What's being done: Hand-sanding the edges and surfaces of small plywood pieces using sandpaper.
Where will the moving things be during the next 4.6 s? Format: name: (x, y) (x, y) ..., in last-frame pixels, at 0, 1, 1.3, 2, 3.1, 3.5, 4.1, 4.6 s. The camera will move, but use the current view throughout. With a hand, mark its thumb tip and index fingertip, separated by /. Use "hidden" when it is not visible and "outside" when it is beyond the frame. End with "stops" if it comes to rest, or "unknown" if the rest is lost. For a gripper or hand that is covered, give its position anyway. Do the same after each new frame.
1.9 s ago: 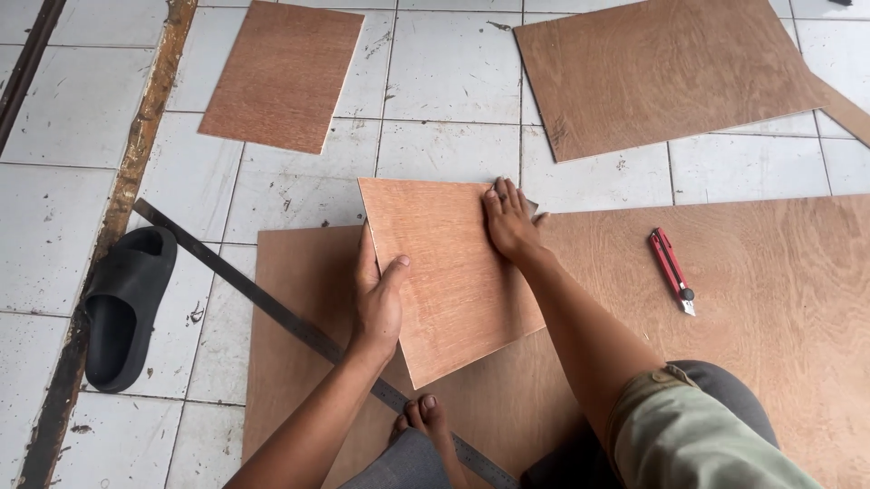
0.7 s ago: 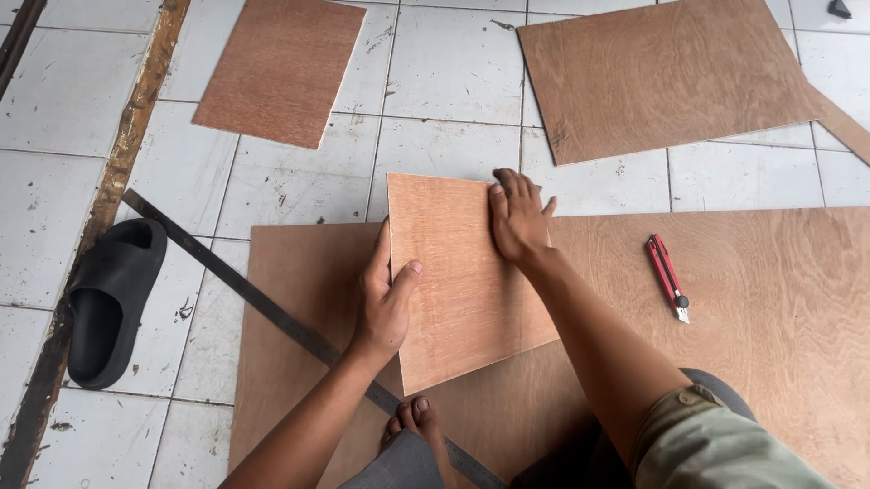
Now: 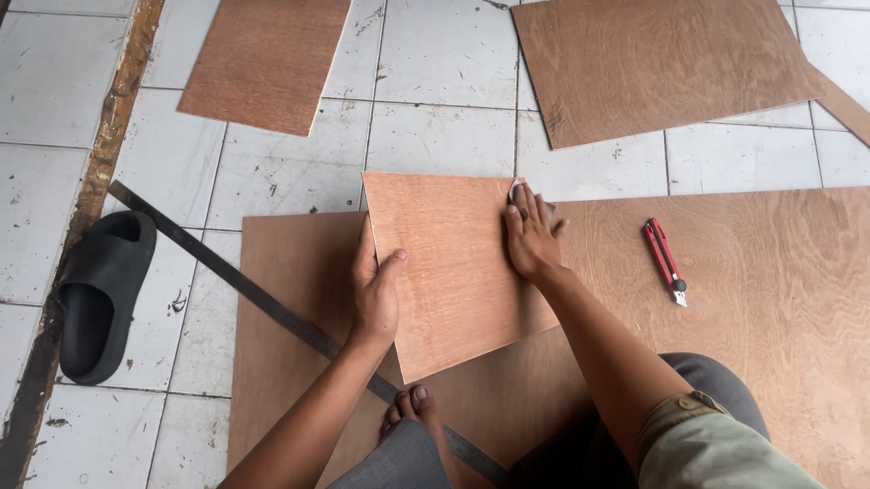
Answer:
small light-brown plywood panel: (455, 268) (434, 250) (434, 252) (427, 249) (426, 251) (439, 266) (433, 274) (428, 261)
folded piece of sandpaper: (529, 201) (427, 281) (474, 269) (528, 261) (528, 282) (437, 268) (511, 230) (526, 185)
left hand: (410, 256)/(379, 209) (382, 240)/(341, 199) (375, 240)/(335, 204) (374, 236)/(349, 215) (374, 228)/(345, 199) (346, 243)/(365, 233) (358, 247)/(364, 247) (334, 244)/(348, 232)
right hand: (512, 207)/(518, 185) (408, 322)/(398, 274) (456, 293)/(457, 256) (510, 265)/(513, 242) (506, 279)/(524, 267) (428, 292)/(428, 253) (492, 228)/(500, 209) (493, 195)/(506, 161)

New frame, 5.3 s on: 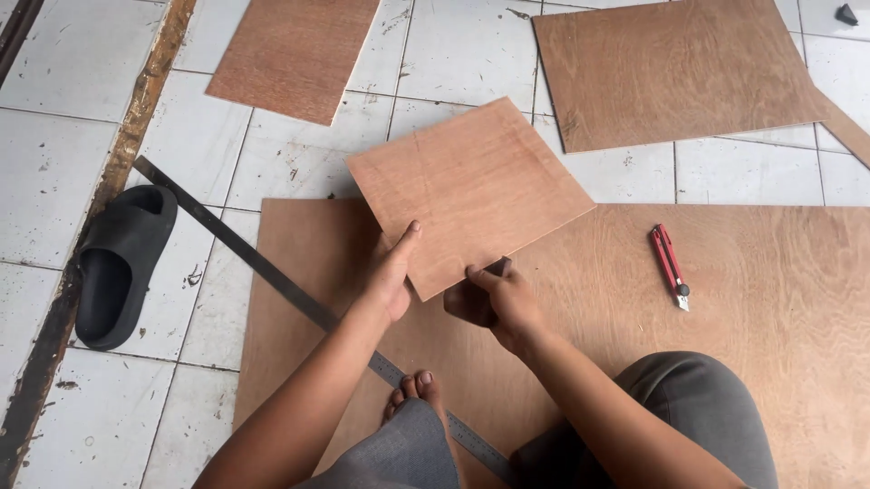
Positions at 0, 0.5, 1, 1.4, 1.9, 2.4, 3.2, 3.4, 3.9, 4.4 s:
small light-brown plywood panel: (470, 193) (454, 211) (455, 210) (445, 231) (452, 241) (458, 235) (455, 225) stops
folded piece of sandpaper: (473, 296) (472, 248) (547, 263) (550, 263) (559, 297) (548, 262) (529, 204) (459, 210) hidden hidden
left hand: (421, 220)/(403, 220) (396, 216)/(380, 187) (398, 213)/(388, 192) (409, 265)/(382, 237) (407, 266)/(384, 255) (420, 266)/(396, 237) (424, 248)/(403, 221) stops
right hand: (465, 267)/(470, 272) (440, 255)/(450, 214) (520, 244)/(541, 227) (520, 256)/(545, 238) (532, 291)/(552, 268) (531, 247)/(550, 226) (505, 191)/(527, 175) (421, 228)/(427, 178) (495, 158)/(507, 142) (473, 191)/(492, 168)

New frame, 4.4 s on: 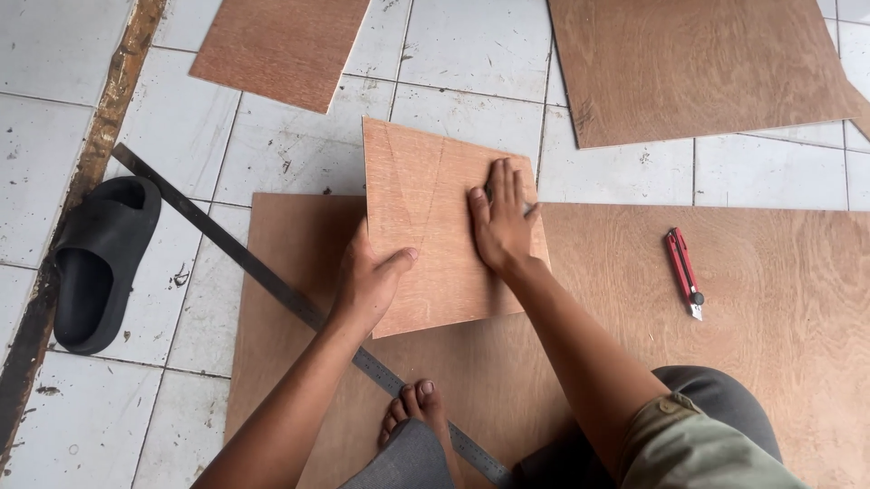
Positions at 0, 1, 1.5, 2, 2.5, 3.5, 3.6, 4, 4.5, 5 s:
small light-brown plywood panel: (451, 228) (457, 233) (437, 217) (436, 223) (472, 251) (471, 255) (470, 256) (476, 265) (510, 220) (443, 241)
folded piece of sandpaper: hidden hidden (554, 281) (446, 345) (455, 290) (469, 197) (465, 198) (462, 215) (676, 155) (561, 216)
left hand: (418, 258)/(399, 228) (392, 212)/(391, 204) (375, 214)/(361, 215) (398, 237)/(359, 212) (435, 274)/(406, 219) (430, 257)/(408, 229) (429, 258)/(406, 232) (429, 268)/(409, 243) (423, 250)/(438, 251) (365, 240)/(295, 194)
right hand: (475, 187)/(496, 160) (462, 308)/(466, 257) (535, 283)/(562, 229) (433, 336)/(415, 279) (491, 257)/(504, 220) (436, 196)/(452, 154) (429, 206)/(443, 155) (424, 232)/(434, 174) (701, 130)/(706, 115) (539, 218)/(549, 191)

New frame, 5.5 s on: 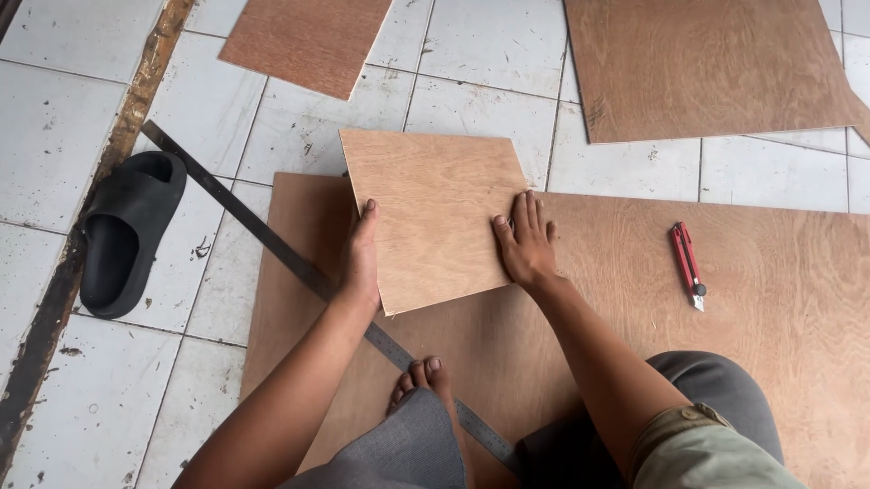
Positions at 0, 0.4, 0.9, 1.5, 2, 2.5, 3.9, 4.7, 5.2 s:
small light-brown plywood panel: (442, 213) (446, 206) (456, 186) (473, 202) (472, 218) (458, 218) (481, 189) (519, 104) (544, 79)
folded piece of sandpaper: hidden hidden hidden (535, 243) (473, 232) (523, 162) (625, 202) stops
small reddish-brown plywood panel: (309, 23) (309, 23) (309, 23) (309, 23) (309, 23) (309, 23) (309, 23) outside (392, 7)
left hand: (373, 197)/(372, 195) (373, 182)/(369, 182) (400, 168)/(365, 146) (413, 206)/(397, 185) (399, 210)/(394, 193) (383, 220)/(377, 202) (381, 163)/(381, 166) (359, 74)/(346, 36) (429, 116)/(418, 92)
right hand: (496, 218)/(520, 194) (494, 232)/(508, 204) (421, 319)/(426, 251) (485, 222)/(511, 195) (423, 245)/(419, 203) (474, 153)/(488, 128) (598, 161)/(600, 184) (594, 118)/(588, 124) (602, 129)/(589, 128)

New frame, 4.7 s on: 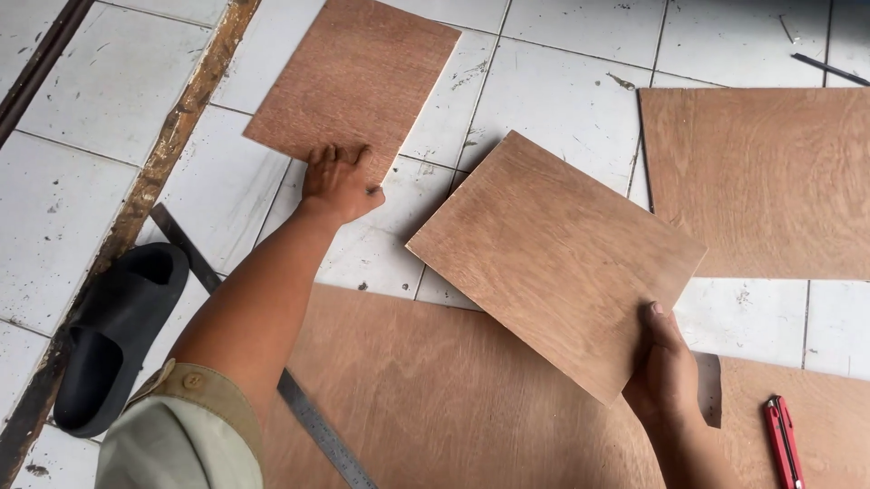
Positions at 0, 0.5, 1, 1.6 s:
small light-brown plywood panel: (557, 261) (591, 241) (573, 297) (482, 278)
small reddish-brown plywood panel: (356, 84) (408, 155) (445, 288) (453, 289)
left hand: (375, 190)/(363, 146) (447, 260)/(436, 230) (444, 363)/(441, 369) (391, 274)/(380, 288)
right hand: (656, 310)/(644, 294) (666, 329)/(647, 309) (589, 395)/(596, 375) (554, 308)/(578, 290)

